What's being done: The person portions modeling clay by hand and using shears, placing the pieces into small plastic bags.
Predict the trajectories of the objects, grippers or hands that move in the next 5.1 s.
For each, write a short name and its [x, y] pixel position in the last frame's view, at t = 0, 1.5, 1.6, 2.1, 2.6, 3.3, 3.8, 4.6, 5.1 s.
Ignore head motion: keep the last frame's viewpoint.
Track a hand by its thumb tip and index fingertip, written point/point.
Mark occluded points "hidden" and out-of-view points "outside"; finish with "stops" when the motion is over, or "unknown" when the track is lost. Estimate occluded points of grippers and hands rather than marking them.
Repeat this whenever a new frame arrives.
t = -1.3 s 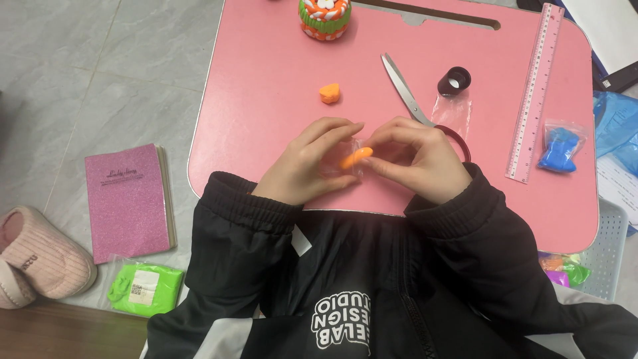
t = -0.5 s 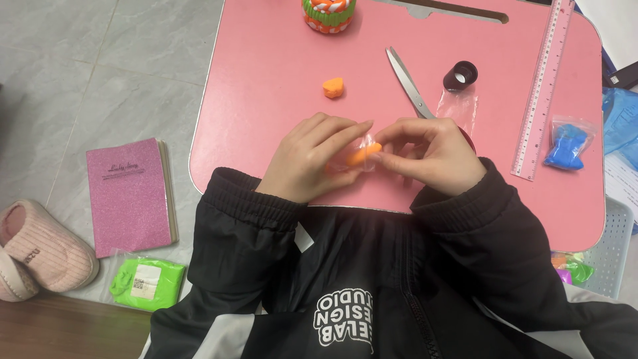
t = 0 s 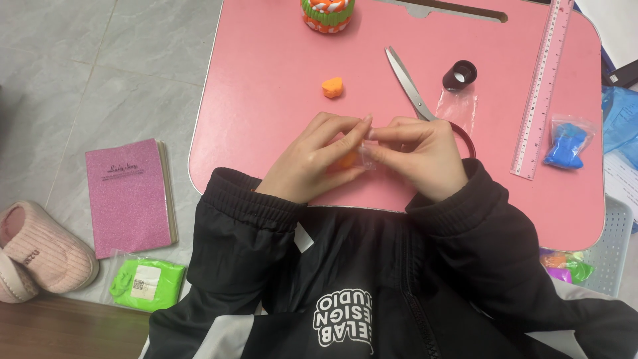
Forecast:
small clear bag of orange clay: [359, 156] [352, 149] [354, 153] [349, 153] [289, 123] [289, 116] stops
orange clay piece: [349, 159] [345, 147] [349, 152] [339, 159] [280, 115] [283, 123] stops
orange clay piece: [332, 88] [332, 88] [332, 88] [332, 88] [342, 84] [370, 116] [397, 147] [382, 131] [387, 136]
left hand: [361, 166]/[373, 121] [362, 158]/[361, 116] [360, 155]/[359, 126] [349, 140]/[355, 130] [298, 104]/[279, 90] [464, 55]/outside [445, 80]/[432, 5] [371, 87]/[391, 63] [352, 86]/[359, 54]
right hand: [363, 150]/[364, 137] [363, 151]/[359, 148] [363, 150]/[362, 148] [371, 151]/[365, 140] [339, 95]/[342, 80] [405, 145]/[400, 52] [395, 108]/[483, 56] [508, 58]/[408, 17] [429, 76]/[391, 21]

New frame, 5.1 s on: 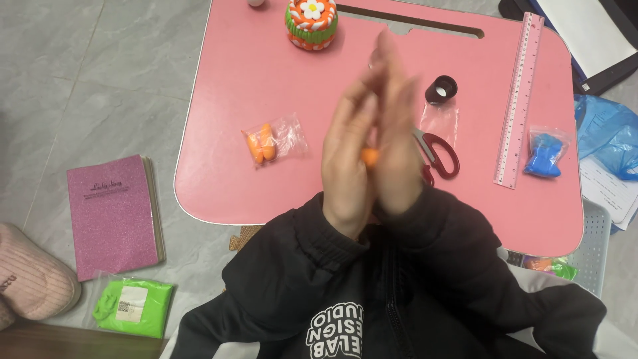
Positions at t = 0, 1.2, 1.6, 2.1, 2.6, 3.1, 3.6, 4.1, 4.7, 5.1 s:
small clear bag of orange clay: [275, 141] [286, 140] [305, 146] [326, 159] [329, 158] [332, 162] [335, 170] [336, 172] [333, 178] [338, 178]
orange clay piece: [267, 142] [272, 143] [298, 150] [316, 161] [318, 158] [322, 166] [324, 175] stops
orange clay piece: [370, 157] [383, 127] [366, 134] [366, 140] [361, 151] [356, 152] [354, 158] [355, 160] [352, 167] [343, 173]
left hand: [336, 106]/[342, 75] [301, 161]/[277, 113] [323, 166]/[312, 120] [341, 180]/[332, 131] [341, 176]/[339, 133] [351, 179]/[344, 129] [350, 180]/[349, 134] [350, 178]/[352, 136] [353, 185]/[355, 142] [352, 185]/[354, 144]
right hand: [407, 103]/[372, 46] [406, 110]/[372, 109] [377, 131]/[367, 116] [371, 154]/[373, 132] [372, 168]/[367, 147] [367, 151]/[368, 144] [364, 154]/[365, 152] [365, 156]/[370, 161] [363, 172]/[363, 160] [351, 173]/[354, 168]

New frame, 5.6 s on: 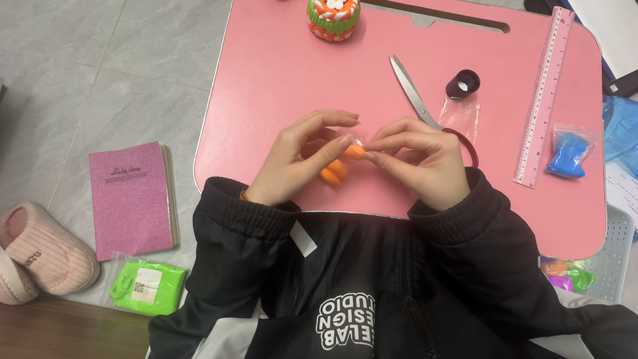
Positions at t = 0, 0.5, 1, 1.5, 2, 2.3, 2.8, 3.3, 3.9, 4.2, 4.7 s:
small clear bag of orange clay: [340, 165] [346, 177] [349, 179] [358, 183] [359, 185] [360, 187] [360, 166] [373, 164] [371, 171] [380, 170] [375, 171]
orange clay piece: [338, 169] [346, 182] [349, 186] [355, 187] [358, 188] [359, 193] [359, 169] [371, 168] [371, 176] hidden hidden
orange clay piece: [354, 152] [355, 163] [359, 162] [365, 168] [365, 170] [364, 174] [371, 153] [384, 154] [374, 163] [382, 163] [373, 174]
left hand: [350, 146]/[356, 123] [352, 145]/[352, 149] [350, 146]/[350, 151] [355, 153]/[357, 157] [355, 154]/[356, 157] [357, 153]/[357, 154] [364, 134]/[357, 116] [384, 143]/[379, 141] [373, 145]/[366, 149] [381, 145]/[371, 151] [379, 153]/[365, 155]
right hand: [368, 157]/[369, 150] [372, 157]/[371, 155] [377, 150]/[378, 154] [384, 147]/[386, 155] [386, 149]/[387, 157] [388, 147]/[389, 156] [392, 138]/[394, 140] [395, 147]/[398, 146] [383, 155]/[386, 152] [385, 151]/[388, 153] [375, 168]/[380, 164]

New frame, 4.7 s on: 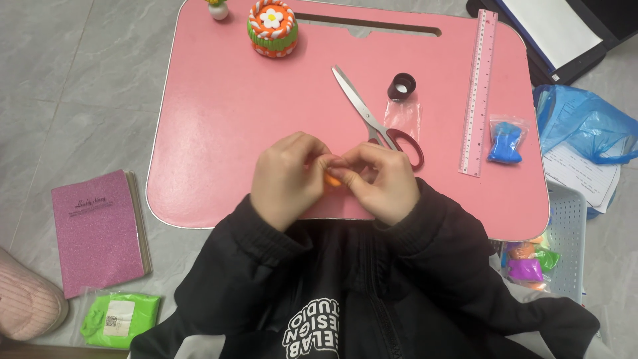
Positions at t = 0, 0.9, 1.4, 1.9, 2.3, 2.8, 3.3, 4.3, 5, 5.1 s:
small clear bag of orange clay: [334, 177] [332, 154] [327, 167] [313, 174] [319, 176] [340, 139] [332, 150] [342, 157] [322, 171] [326, 167]
orange clay piece: hidden [325, 155] [324, 167] [308, 174] [314, 172] [338, 136] [331, 153] [341, 151] [320, 170] [326, 165]
orange clay piece: [333, 181] [340, 151] [339, 161] [323, 173] [328, 175] [353, 145] [326, 167] [345, 171] [307, 183] [310, 178]
left hand: [335, 159]/[322, 163] [330, 164]/[321, 150] [331, 177]/[326, 161] [317, 186]/[318, 164] [318, 184]/[318, 157] [320, 159]/[315, 126] [340, 166]/[328, 126] [343, 164]/[341, 145] [341, 177]/[337, 155] [336, 174]/[332, 145]
right hand: [334, 174]/[339, 170] [357, 148]/[353, 152] [338, 168]/[337, 154] [337, 174]/[337, 171] [342, 171]/[342, 172] [374, 143]/[374, 146] [340, 166]/[340, 154] [352, 162]/[348, 155] [338, 175]/[339, 149] [343, 168]/[342, 143]

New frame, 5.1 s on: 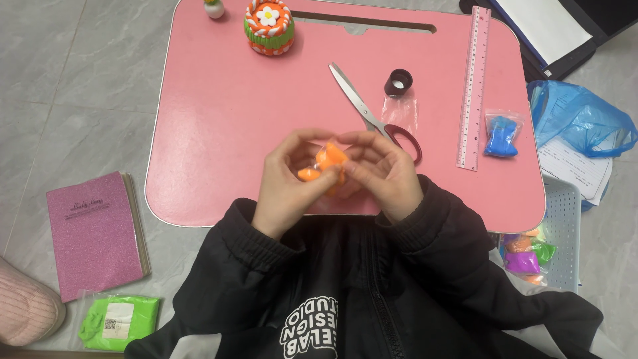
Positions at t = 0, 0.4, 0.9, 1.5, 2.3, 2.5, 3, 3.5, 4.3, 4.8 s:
small clear bag of orange clay: [325, 164] [328, 161] [340, 148] [575, 149] [610, 213] [591, 187] [558, 242] [544, 237] hidden hidden
orange clay piece: [325, 161] [330, 157] [347, 147] hidden hidden hidden hidden hidden hidden hidden
orange clay piece: [309, 175] [312, 165] [332, 147] hidden hidden hidden hidden hidden hidden hidden
small bag of blue clay: [501, 136] [501, 136] [501, 136] [501, 136] [501, 136] [501, 136] [501, 136] [501, 136] [382, 182] [327, 186]
left hand: [335, 170]/[330, 141] [336, 166]/[325, 142] [337, 164]/[331, 141] [348, 181]/[354, 159] [378, 216]/[390, 197] [383, 220]/[394, 202] [382, 220]/[394, 204] [376, 215]/[389, 198] [414, 218]/[406, 145] [358, 194]/[345, 171]
right hand: [342, 164]/[341, 139] [348, 158]/[344, 143] [368, 164]/[364, 118] [582, 167]/[595, 152] [623, 227]/[626, 211] [622, 200]/[620, 183] [588, 245]/[584, 232] [557, 148]/[560, 139] [395, 210]/[386, 168] [367, 202]/[356, 188]

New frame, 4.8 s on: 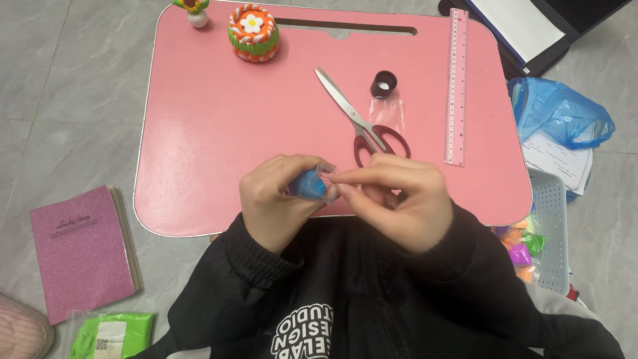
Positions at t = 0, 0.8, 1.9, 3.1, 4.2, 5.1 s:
small bag of blue clay: [311, 184] [307, 171] [298, 180] [291, 173] [241, 151] [241, 151]
small blue clay piece: hidden hidden hidden hidden [401, 143] [470, 143]
left hand: [340, 189]/[325, 167] [289, 163]/[288, 157] [299, 199]/[287, 170] [275, 186]/[275, 168] [310, 148]/[313, 130] [404, 141]/[414, 117]
right hand: [348, 195]/[336, 182] [322, 184]/[324, 164] [330, 189]/[326, 182] [315, 175]/[308, 158] [404, 149]/[396, 125] [446, 141]/[439, 131]

